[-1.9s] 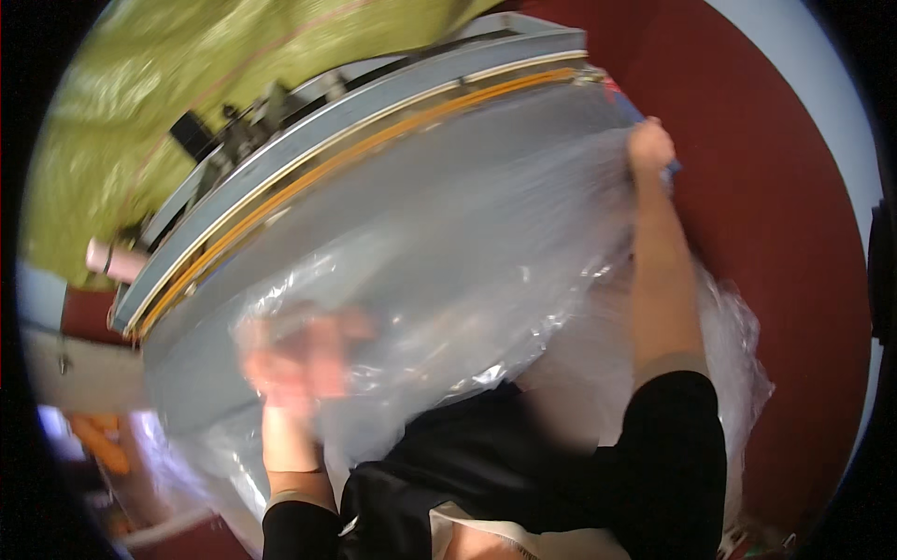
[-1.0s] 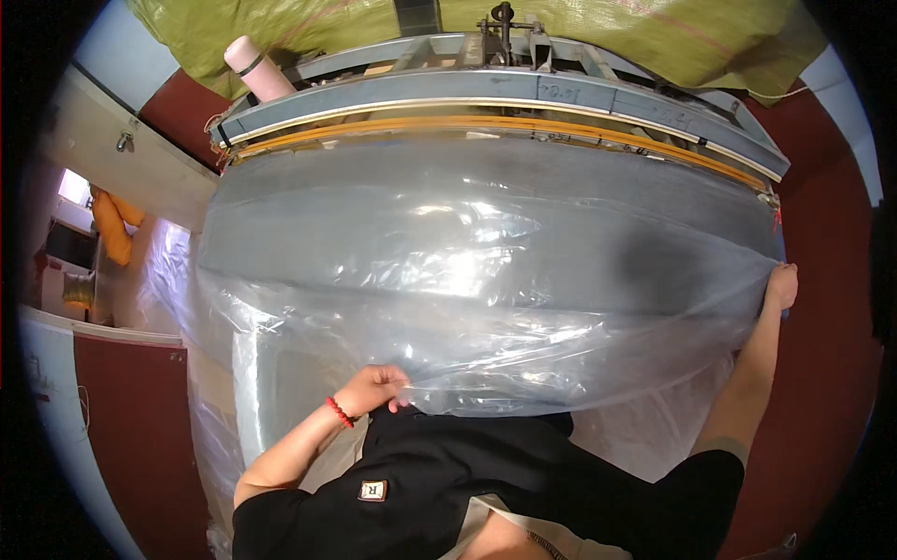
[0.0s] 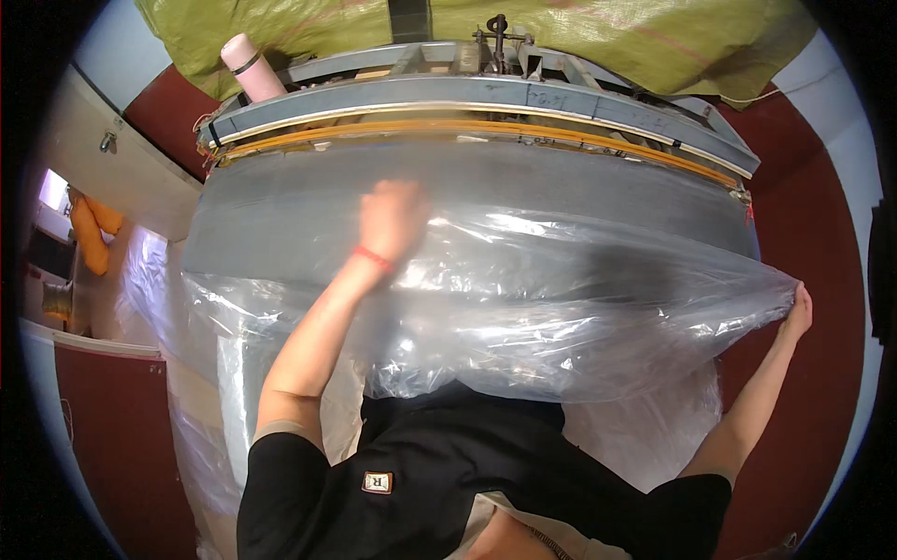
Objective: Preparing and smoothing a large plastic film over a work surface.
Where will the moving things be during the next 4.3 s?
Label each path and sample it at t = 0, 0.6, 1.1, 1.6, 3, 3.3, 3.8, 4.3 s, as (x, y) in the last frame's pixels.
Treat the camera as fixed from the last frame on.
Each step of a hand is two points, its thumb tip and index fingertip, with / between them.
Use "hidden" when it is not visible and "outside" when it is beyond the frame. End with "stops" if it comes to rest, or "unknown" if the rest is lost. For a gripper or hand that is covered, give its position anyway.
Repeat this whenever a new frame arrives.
large clear plastic film: (512, 301) (498, 255) (498, 259) (513, 279) (389, 288) (400, 258) (548, 259) (560, 276)
left hand: (423, 206)/(417, 204) (299, 137)/(300, 146) (274, 145)/(284, 141) (399, 163)/(406, 177) (147, 252)/(145, 247) (222, 209)/(211, 196) (317, 141)/(324, 138) (623, 386)/(625, 377)
right hand: (802, 284)/(799, 284) (698, 167)/(700, 174) (707, 173)/(710, 175) (779, 237)/(787, 239) (750, 228)/(748, 226) (759, 243)/(760, 252) (746, 231)/(746, 242) (747, 237)/(747, 247)

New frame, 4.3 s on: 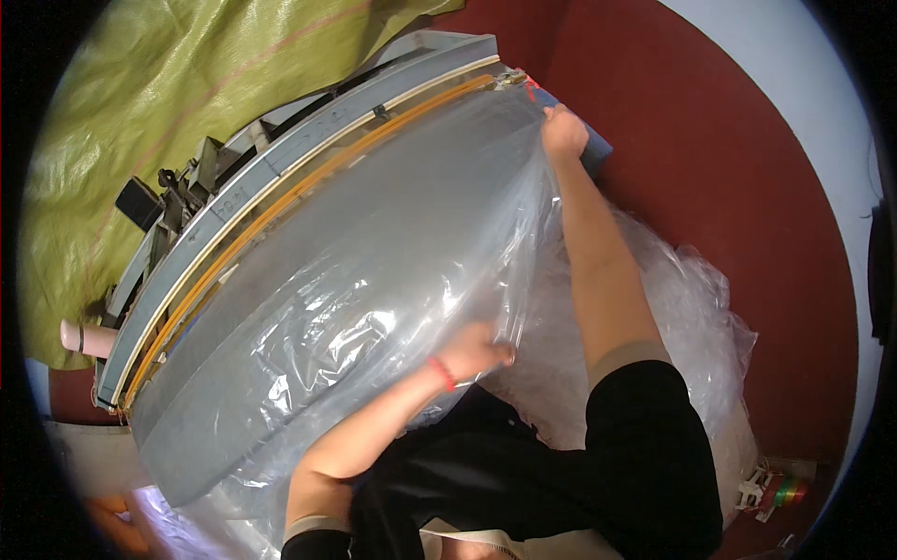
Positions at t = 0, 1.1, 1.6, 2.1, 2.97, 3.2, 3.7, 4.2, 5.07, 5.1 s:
large clear plastic film: (385, 308) (305, 401) (319, 400) (304, 345) (302, 340) (307, 361) (277, 411) (319, 412) (309, 400) (309, 398)
left hand: (513, 356)/(515, 342) (210, 444)/(186, 424) (187, 406)/(177, 407) (139, 405)/(142, 402) (136, 387)/(140, 388) (133, 399)/(131, 399) (184, 475)/(175, 471) (230, 483)/(229, 478) (186, 410)/(183, 416) (187, 410)/(183, 415)
right hand: (548, 109)/(557, 117) (559, 104)/(568, 108) (611, 93)/(602, 97) (547, 71)/(551, 73) (500, 71)/(504, 71) (322, 110)/(325, 94) (377, 185)/(385, 188) (526, 139)/(531, 140) stops

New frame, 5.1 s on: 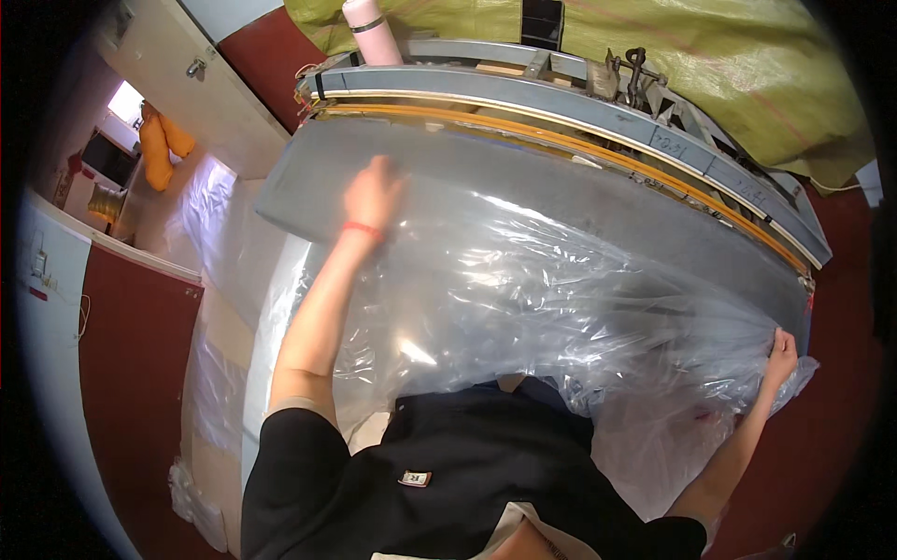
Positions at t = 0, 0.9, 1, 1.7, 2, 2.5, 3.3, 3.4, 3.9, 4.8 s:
large clear plastic film: (519, 301) (581, 264) (581, 263) (569, 284) (585, 311) (567, 303) (483, 244) (471, 238) (431, 245) (329, 265)
left hand: (399, 180)/(389, 178) (397, 107)/(395, 113) (390, 106)/(388, 114) (451, 155)/(454, 158) (523, 218)/(506, 213) (442, 365)/(443, 358) (339, 160)/(326, 138) (336, 158)/(323, 136) (226, 183)/(239, 171) (256, 262)/(250, 264)
right hand: (781, 330)/(781, 335) (781, 250)/(780, 259) (782, 252)/(782, 260) (751, 402)/(746, 413) (748, 304)/(758, 296) (664, 157)/(654, 158) (798, 319)/(799, 326) (798, 314)/(800, 323) (824, 314)/(826, 324) (314, 292)/(287, 243)

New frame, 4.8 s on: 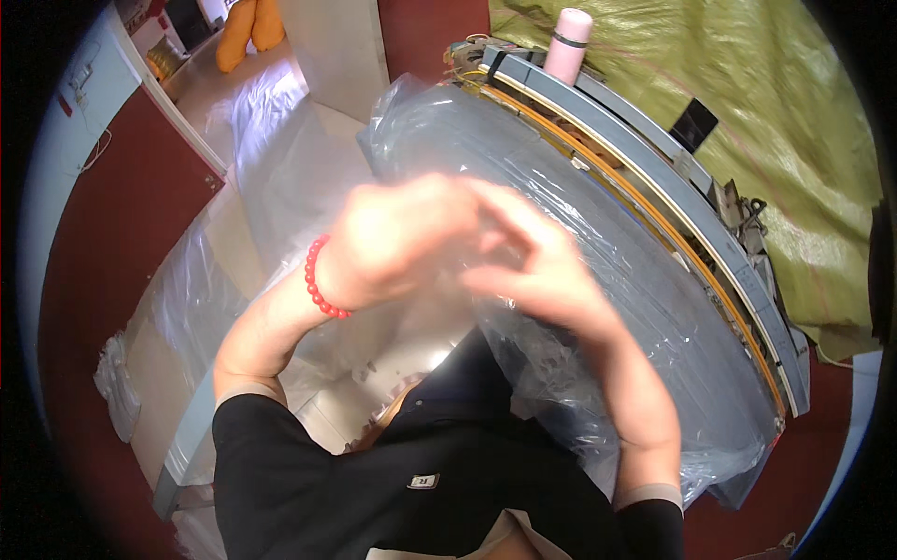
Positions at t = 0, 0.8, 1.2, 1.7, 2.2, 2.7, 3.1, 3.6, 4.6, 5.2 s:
large clear plastic film: (533, 266) (449, 236) (566, 299) (662, 388) (659, 395) (658, 399) (661, 404) (604, 351) (628, 340) (639, 332)
left hand: (442, 217)/(449, 219) (194, 317)/(178, 302) (332, 279)/(332, 270) (708, 316)/(705, 315) (704, 280)/(703, 282) (623, 306)/(624, 308) (624, 307)/(629, 307) (500, 187)/(500, 197) (527, 107)/(527, 109) (505, 105)/(499, 112)
right hand: (479, 278)/(472, 213) (680, 242)/(677, 226) (685, 338)/(688, 326) (736, 396)/(743, 387) (728, 401)/(716, 385) (745, 431)/(740, 437) (751, 454)/(751, 464) (757, 458)/(756, 463) (781, 453)/(776, 451) (777, 398)/(774, 404)

